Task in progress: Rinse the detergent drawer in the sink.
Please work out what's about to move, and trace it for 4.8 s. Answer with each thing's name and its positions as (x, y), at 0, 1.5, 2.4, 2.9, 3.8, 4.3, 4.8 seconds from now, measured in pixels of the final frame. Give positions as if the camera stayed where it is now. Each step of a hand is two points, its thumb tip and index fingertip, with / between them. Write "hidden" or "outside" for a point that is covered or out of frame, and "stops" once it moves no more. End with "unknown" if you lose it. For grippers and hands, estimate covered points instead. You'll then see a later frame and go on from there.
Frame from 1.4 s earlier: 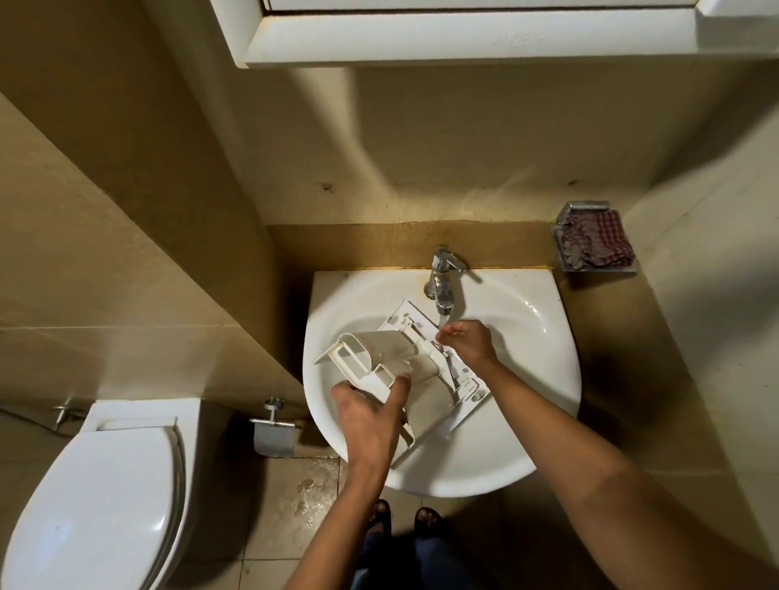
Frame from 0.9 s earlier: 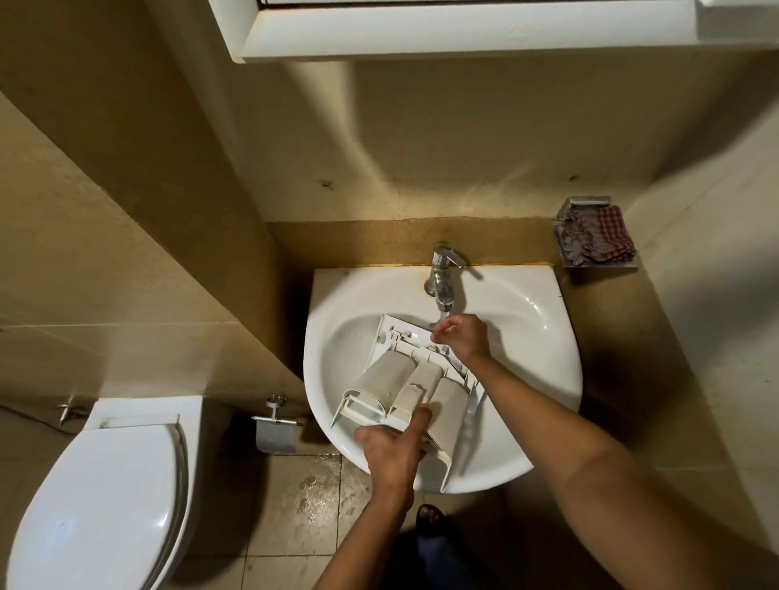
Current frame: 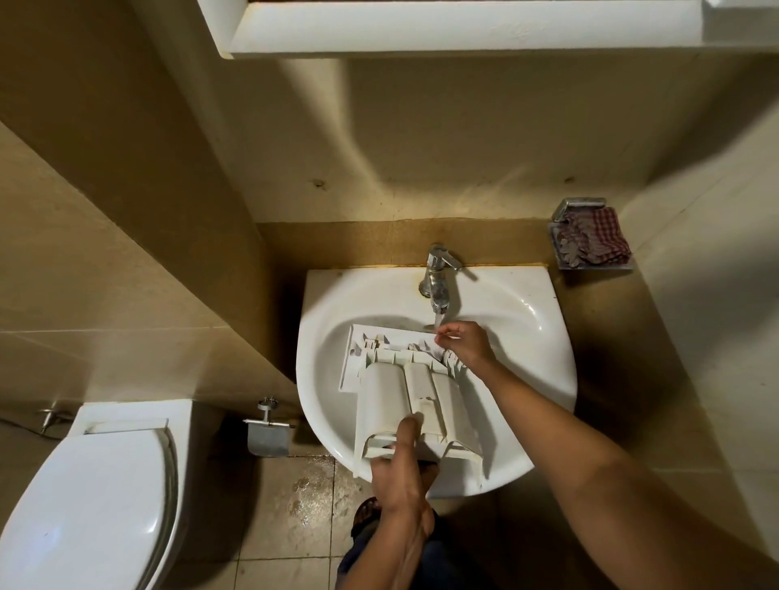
white plastic detergent drawer with blue insert: (413, 393) (398, 389) (424, 391) (413, 401) (404, 392) (381, 376) (373, 363)
left hand: (423, 420)/(421, 426) (424, 409)/(408, 425) (413, 399)/(411, 415) (394, 405)/(400, 407) (369, 343)/(362, 381) (376, 298)/(342, 315) (392, 318)/(361, 292)
right hand: (436, 345)/(436, 337) (440, 332)/(443, 334) (451, 340)/(449, 345) (416, 337)/(419, 339) (432, 331)/(441, 353) (441, 365)/(438, 362) (439, 357)/(433, 356)

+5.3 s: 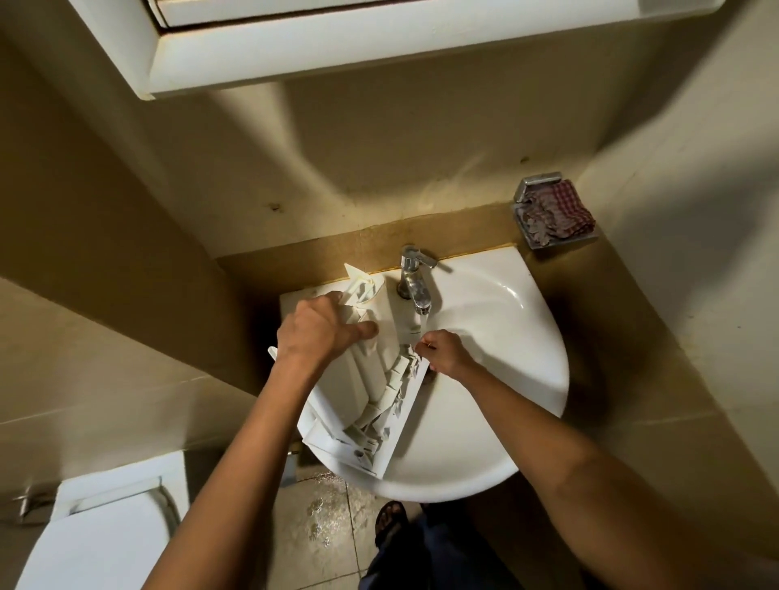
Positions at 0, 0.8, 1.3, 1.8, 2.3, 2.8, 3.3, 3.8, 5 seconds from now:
white plastic detergent drawer with blue insert: (360, 375) (375, 376) (385, 382) (388, 385) (390, 382) (400, 392) (406, 397) (407, 398) (390, 381)
left hand: (380, 325)/(340, 303) (381, 325)/(327, 320) (386, 338)/(331, 339) (376, 346)/(326, 363) (372, 366)/(334, 398) (382, 390)/(371, 430) (403, 422)/(398, 432) (406, 427)/(403, 438) (406, 406)/(387, 437)
right hand: (418, 347)/(423, 357) (417, 341)/(429, 334) (414, 335)/(423, 331) (413, 338)/(411, 321) (406, 334)/(411, 329) (411, 343)/(416, 329) (416, 340)/(414, 330) (412, 341)/(411, 331) (426, 327)/(426, 331)

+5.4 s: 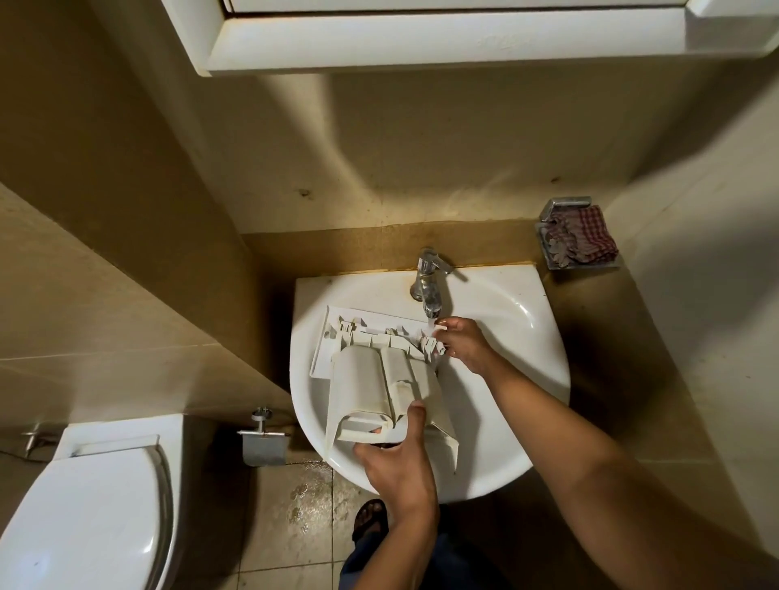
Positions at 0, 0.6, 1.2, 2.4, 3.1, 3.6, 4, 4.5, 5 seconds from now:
white plastic detergent drawer with blue insert: (388, 377) (376, 378) (389, 384) (474, 407) (448, 385) (423, 373) (425, 380) (387, 363) (343, 363)
left hand: (412, 403)/(385, 431) (406, 403)/(368, 424) (398, 399)/(387, 416) (475, 463)/(455, 373) (399, 388)/(402, 371) (368, 396)/(370, 375) (367, 353)/(373, 359) (342, 319)/(334, 319) (324, 287)/(323, 295)
right hand: (434, 335)/(434, 325) (427, 338)/(422, 336) (460, 359)/(446, 354) (504, 354)/(500, 350) (513, 346)/(563, 349) (478, 338)/(483, 324) (475, 379)/(472, 372) (471, 357)/(468, 362) (432, 327)/(420, 324)

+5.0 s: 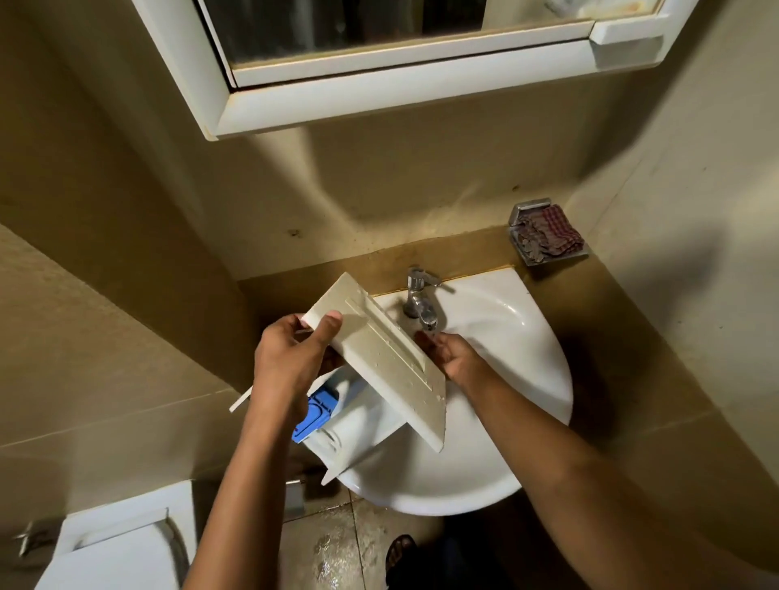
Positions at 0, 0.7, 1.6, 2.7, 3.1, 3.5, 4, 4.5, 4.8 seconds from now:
white plastic detergent drawer with blue insert: (360, 380) (360, 383) (366, 384) (491, 417) (477, 416) (457, 413) (446, 404) (445, 397) (442, 403)
left hand: (332, 311)/(330, 319) (341, 322)/(338, 337) (356, 318)/(351, 336) (419, 386)/(428, 418) (426, 384)/(429, 399) (416, 376)/(417, 388) (375, 357)/(396, 386) (435, 395)/(434, 420) (417, 424)/(410, 432)
right hand: (431, 338)/(420, 337) (424, 329)/(413, 327) (395, 396)/(412, 344) (569, 434)/(562, 431) (516, 423)/(543, 422) (507, 368)/(513, 382) (497, 386)/(539, 399) (480, 389)/(517, 417) (483, 388)/(512, 415)

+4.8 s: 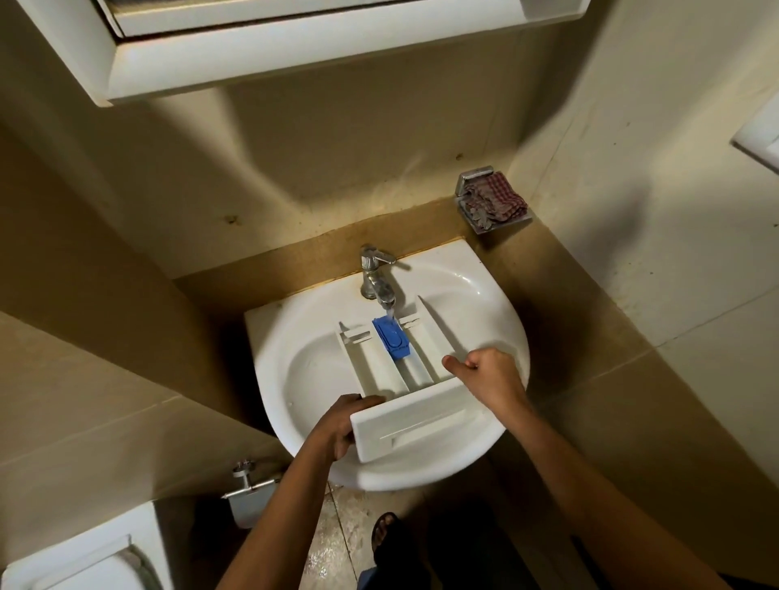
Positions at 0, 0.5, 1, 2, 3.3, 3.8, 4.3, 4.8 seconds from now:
white plastic detergent drawer with blue insert: (408, 380) (402, 379) (403, 388) (400, 389) stops
left hand: (385, 404)/(379, 413) (384, 400)/(375, 408) (372, 408)/(381, 410) (361, 414)/(367, 411) (370, 404)/(371, 407) (366, 411)/(368, 413) stops
right hand: (446, 359)/(476, 381) (390, 311)/(377, 314) (366, 359)/(358, 370) (378, 351)/(369, 363) (379, 318)/(373, 321) (346, 371)/(336, 374) (337, 350)/(331, 327) (372, 374)/(365, 385)

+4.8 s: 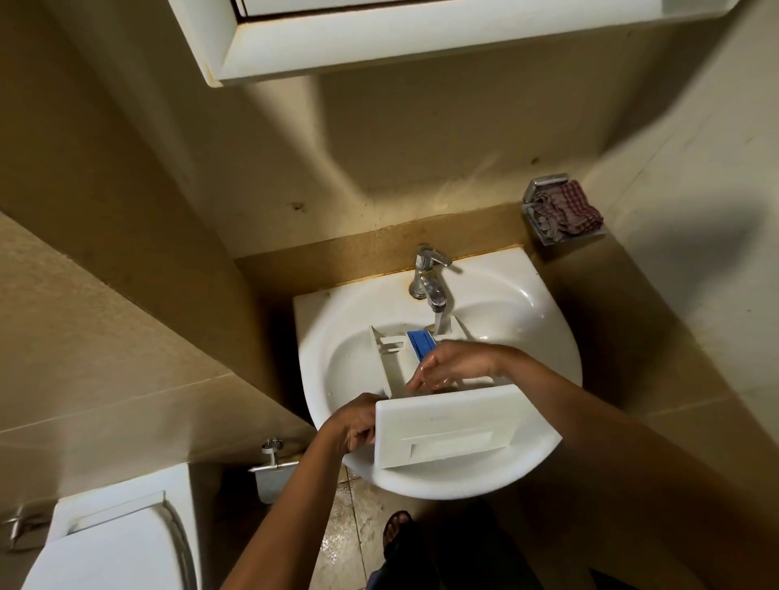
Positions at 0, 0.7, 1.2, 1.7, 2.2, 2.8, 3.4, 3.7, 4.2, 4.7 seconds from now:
right hand: (417, 377)/(408, 387) (425, 324)/(414, 321) (429, 355)/(415, 350) (446, 373)/(438, 375) (440, 316)/(429, 313) (461, 378)/(454, 389) (440, 316)/(433, 320) (440, 307)/(429, 304) (468, 350)/(462, 362) (468, 359)/(469, 345)

